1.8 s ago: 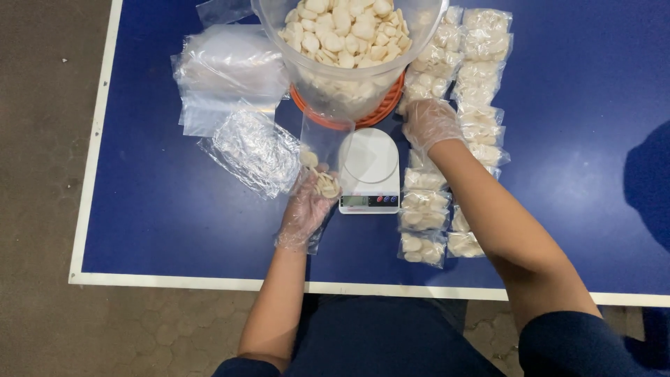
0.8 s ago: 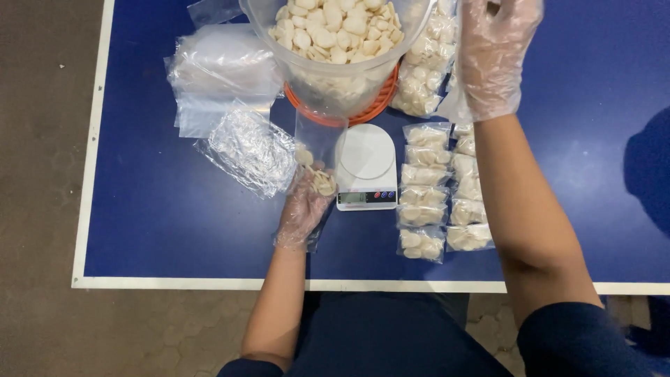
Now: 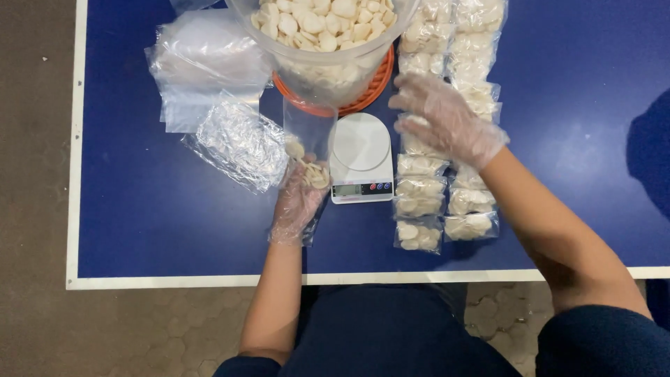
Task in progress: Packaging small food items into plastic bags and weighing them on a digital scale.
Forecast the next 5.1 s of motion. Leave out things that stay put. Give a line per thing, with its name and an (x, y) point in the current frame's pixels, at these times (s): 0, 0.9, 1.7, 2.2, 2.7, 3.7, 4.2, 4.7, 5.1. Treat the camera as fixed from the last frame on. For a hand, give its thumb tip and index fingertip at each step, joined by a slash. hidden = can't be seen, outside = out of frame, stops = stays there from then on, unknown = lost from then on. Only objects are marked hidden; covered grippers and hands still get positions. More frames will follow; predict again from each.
clear plastic bag of pale crackers: (310, 165) (308, 168) (334, 174) (385, 187) (396, 199) (390, 188) (399, 195) (392, 196) (389, 200)
left hand: (303, 166)/(305, 157) (300, 165)/(304, 157) (324, 176)/(319, 155) (392, 196)/(378, 174) (400, 191)/(399, 183) (381, 174)/(387, 169) (390, 179)/(392, 174) (393, 182)/(386, 171) (388, 189)/(384, 176)
right hand: (396, 122)/(389, 101) (404, 229)/(391, 205) (489, 162)/(483, 160) (387, 192)/(401, 173) (404, 183)/(413, 180) (376, 209)/(390, 179) (383, 213)/(393, 181) (393, 184)/(394, 176) (382, 200)/(384, 184)

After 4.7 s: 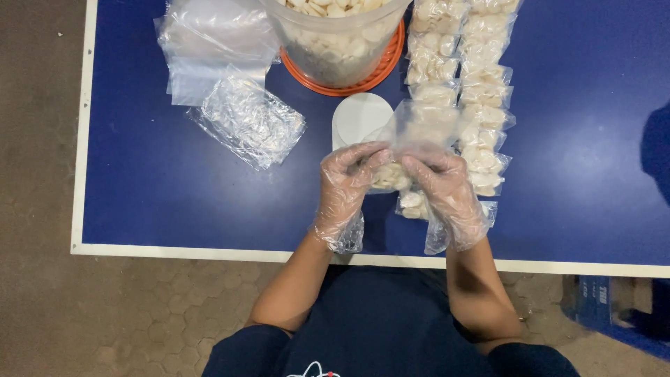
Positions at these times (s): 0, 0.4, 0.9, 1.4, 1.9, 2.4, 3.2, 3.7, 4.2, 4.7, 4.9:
clear plastic bag of pale crackers: (393, 171) (389, 174) (392, 176) (376, 141) (370, 123) (365, 126) (365, 126) (374, 124) (360, 118) (400, 121) (376, 132)
left hand: (393, 154)/(388, 143) (388, 162)/(386, 149) (399, 215)/(402, 142) (375, 142)/(369, 127) (355, 110)/(356, 113) (258, 131)/(267, 151) (240, 140)/(260, 160) (382, 146)/(376, 105) (381, 129)/(364, 102) (416, 158)/(390, 85) (346, 130)/(364, 76)
right hand: (394, 157)/(395, 150) (381, 171)/(384, 155) (405, 170)/(398, 160) (428, 152)/(418, 144) (512, 151)/(503, 143) (579, 176)/(573, 192) (569, 178)/(571, 205) (566, 177)/(569, 208) (583, 163)/(566, 179) (428, 120)/(428, 114) (431, 121)/(436, 110)

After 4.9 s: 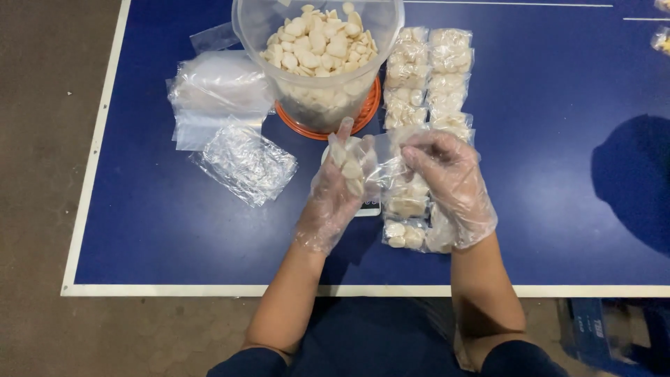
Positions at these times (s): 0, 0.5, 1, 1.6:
clear plastic bag of pale crackers: (358, 164) (371, 158) (392, 162) (394, 174)
left hand: (332, 161)/(346, 120) (375, 166)/(361, 141) (407, 164)/(392, 146) (392, 162)/(393, 156)
right hand: (403, 153)/(406, 145) (500, 115)/(505, 98) (391, 146)/(398, 135) (392, 164)/(389, 156)

